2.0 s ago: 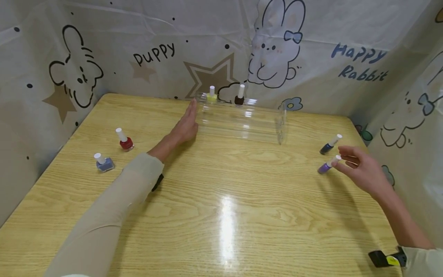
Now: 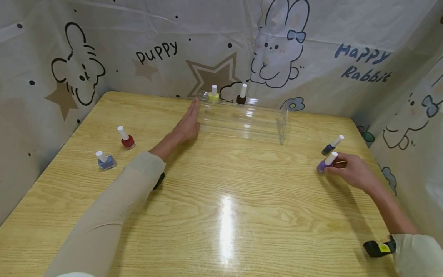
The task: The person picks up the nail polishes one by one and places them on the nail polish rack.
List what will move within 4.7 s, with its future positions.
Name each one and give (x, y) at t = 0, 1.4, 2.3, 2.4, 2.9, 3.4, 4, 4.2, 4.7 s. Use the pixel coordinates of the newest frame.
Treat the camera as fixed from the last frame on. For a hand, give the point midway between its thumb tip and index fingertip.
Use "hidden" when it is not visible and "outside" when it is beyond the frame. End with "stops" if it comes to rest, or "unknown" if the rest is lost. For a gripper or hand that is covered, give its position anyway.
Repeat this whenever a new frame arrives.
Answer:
purple nail polish bottle: (327, 162) (291, 100) (280, 98) (279, 99) (276, 100) stops
right hand: (322, 165) (287, 106) (277, 103) (277, 104) (274, 105) (272, 104) (272, 104) (273, 104) (283, 103)

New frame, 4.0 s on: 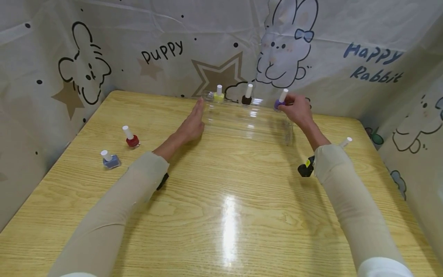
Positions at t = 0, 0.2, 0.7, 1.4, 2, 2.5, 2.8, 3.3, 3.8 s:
right hand: (278, 105) (279, 105) (289, 104) (329, 105) (355, 125) (340, 143) (335, 145) (331, 149) (329, 143)

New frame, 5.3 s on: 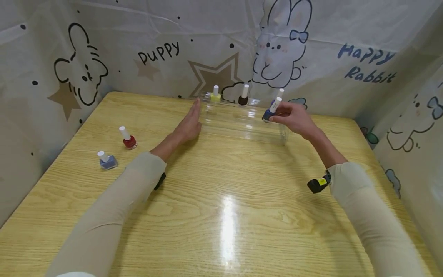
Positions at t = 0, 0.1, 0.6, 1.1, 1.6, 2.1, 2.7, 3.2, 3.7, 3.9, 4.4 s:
dark navy nail polish bottle: (271, 111) (268, 109) (246, 106) (229, 101) (222, 104) (217, 106) (214, 107) stops
right hand: (269, 116) (265, 115) (246, 113) (230, 108) (222, 109) (218, 111) (214, 112) (214, 112) (214, 112) (214, 112) (225, 110)

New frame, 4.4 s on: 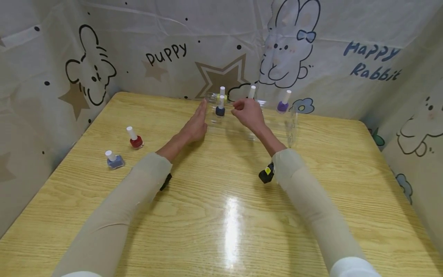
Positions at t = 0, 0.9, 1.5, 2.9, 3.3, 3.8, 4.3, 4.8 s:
right hand: (232, 110) (276, 113) (291, 125) stops

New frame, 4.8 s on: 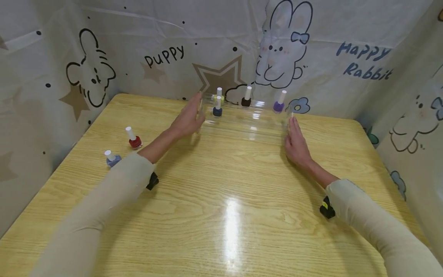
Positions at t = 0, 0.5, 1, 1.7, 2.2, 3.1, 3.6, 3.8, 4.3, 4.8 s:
light blue nail polish bottle: (112, 158) (112, 158) (112, 158) (112, 158) (112, 158) (113, 159) (114, 159) (119, 158) (159, 144) (211, 124)
left hand: (202, 104) (190, 103) (158, 105) (111, 131) (117, 148) (119, 162) (119, 161) (124, 159) (161, 146) (210, 127)

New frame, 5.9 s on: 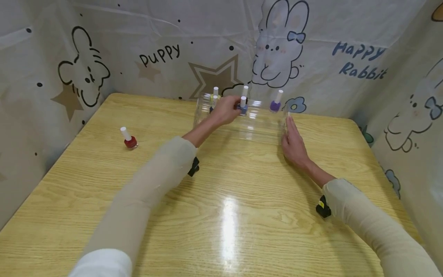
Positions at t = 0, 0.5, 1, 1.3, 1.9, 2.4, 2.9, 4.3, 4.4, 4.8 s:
left hand: (241, 109) (241, 112) (240, 114) (241, 115) (240, 116) (240, 115) (238, 110) (159, 113) (151, 113) (130, 116)

